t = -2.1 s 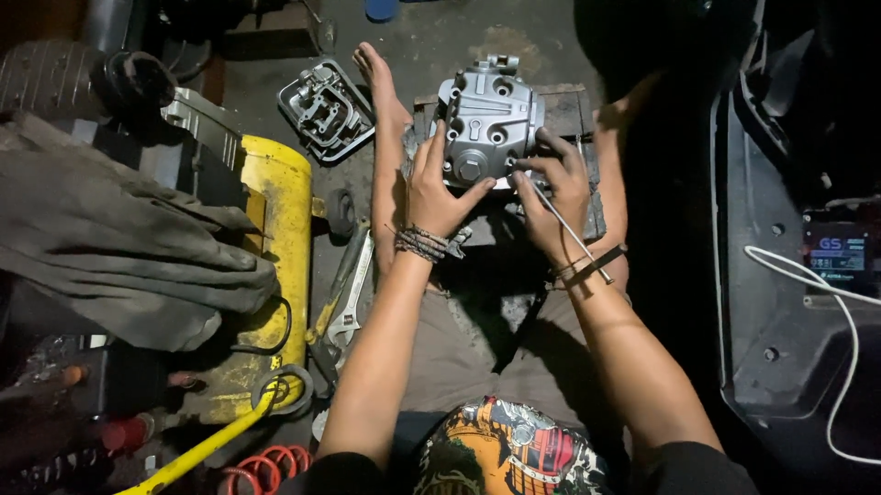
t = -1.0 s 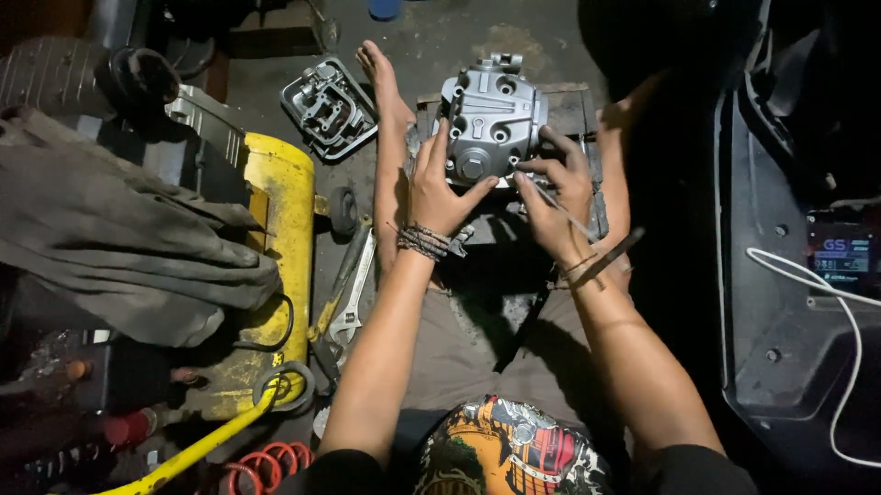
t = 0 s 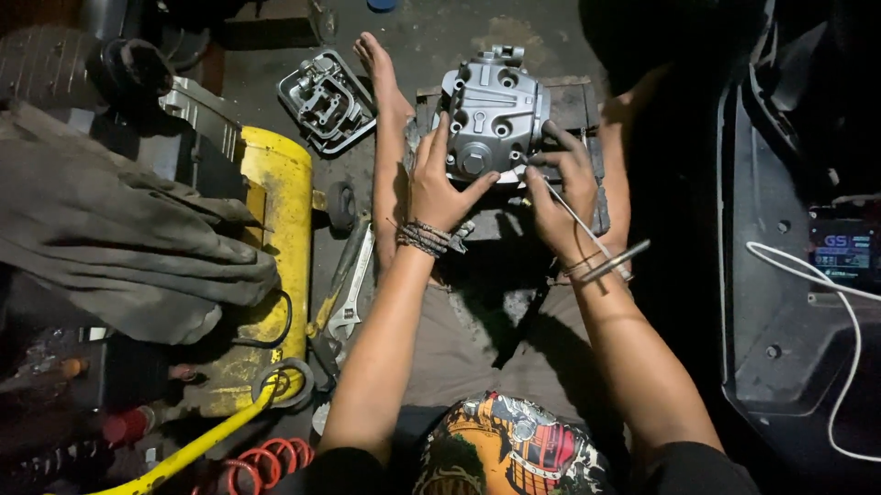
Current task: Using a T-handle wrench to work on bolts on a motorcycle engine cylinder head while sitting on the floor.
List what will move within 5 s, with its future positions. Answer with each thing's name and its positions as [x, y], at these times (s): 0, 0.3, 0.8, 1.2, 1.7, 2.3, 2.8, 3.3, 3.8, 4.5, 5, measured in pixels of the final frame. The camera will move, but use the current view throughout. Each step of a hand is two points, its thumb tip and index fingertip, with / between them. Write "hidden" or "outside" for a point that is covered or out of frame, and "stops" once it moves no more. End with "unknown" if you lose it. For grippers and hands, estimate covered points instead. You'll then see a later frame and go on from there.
metal T-handle wrench: [586, 231] [581, 233] [569, 231] [583, 226] [576, 224] [571, 215] [599, 231] [606, 261] [619, 250] [640, 243] [602, 249]
left hand: [499, 175]/[445, 112] [500, 176]/[446, 113] [500, 177]/[447, 112] [498, 176]/[446, 112] [499, 174]/[447, 109] [495, 171]/[443, 109] [488, 162]/[436, 100] [496, 219]/[495, 187] [516, 250]/[491, 236] [477, 158]/[480, 154] [451, 202]/[444, 186]
right hand: [528, 168]/[530, 160] [526, 168]/[528, 161] [518, 170]/[523, 161] [523, 168]/[526, 159] [518, 163]/[522, 155] [517, 163]/[520, 157] [533, 183]/[529, 184] [542, 219]/[526, 208] [527, 233]/[522, 227] [567, 207]/[548, 187] [552, 211]/[533, 197]

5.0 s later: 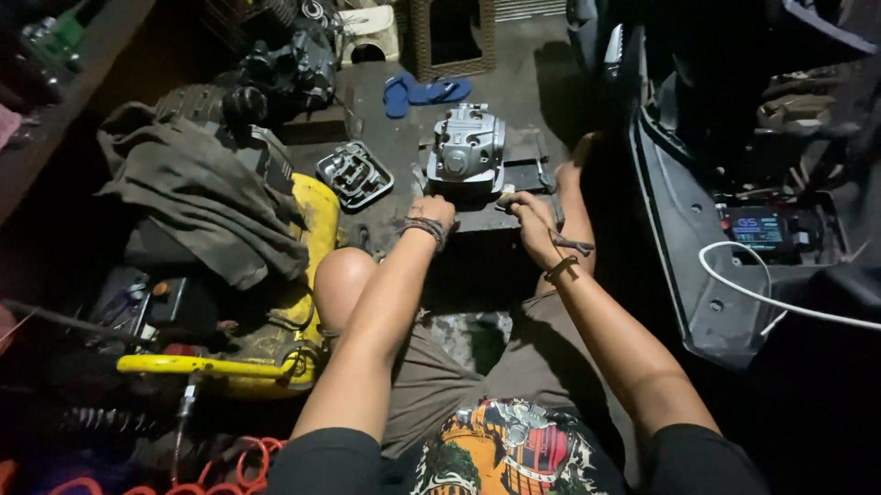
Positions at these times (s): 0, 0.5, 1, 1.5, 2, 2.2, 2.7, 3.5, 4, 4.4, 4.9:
metal T-handle wrench: [553, 235] [527, 231] [554, 189] [544, 168] [536, 180] [525, 184] [520, 181] [542, 181] [536, 189] [530, 190] [529, 190]
left hand: [444, 228]/[439, 218] [488, 191]/[481, 187] [516, 154]/[513, 140] [493, 143]/[492, 135] [489, 123]/[495, 119] [486, 123]/[492, 118] [467, 124]/[471, 119] [481, 143]/[480, 132] [483, 164]/[483, 126] stops
right hand: [513, 207]/[500, 200] [494, 197]/[492, 193] [525, 156]/[531, 153] [530, 148]/[532, 136] [525, 149]/[516, 144] [518, 156]/[508, 148] [515, 157]/[503, 146] [506, 160]/[498, 158] [501, 168]/[505, 168] stops

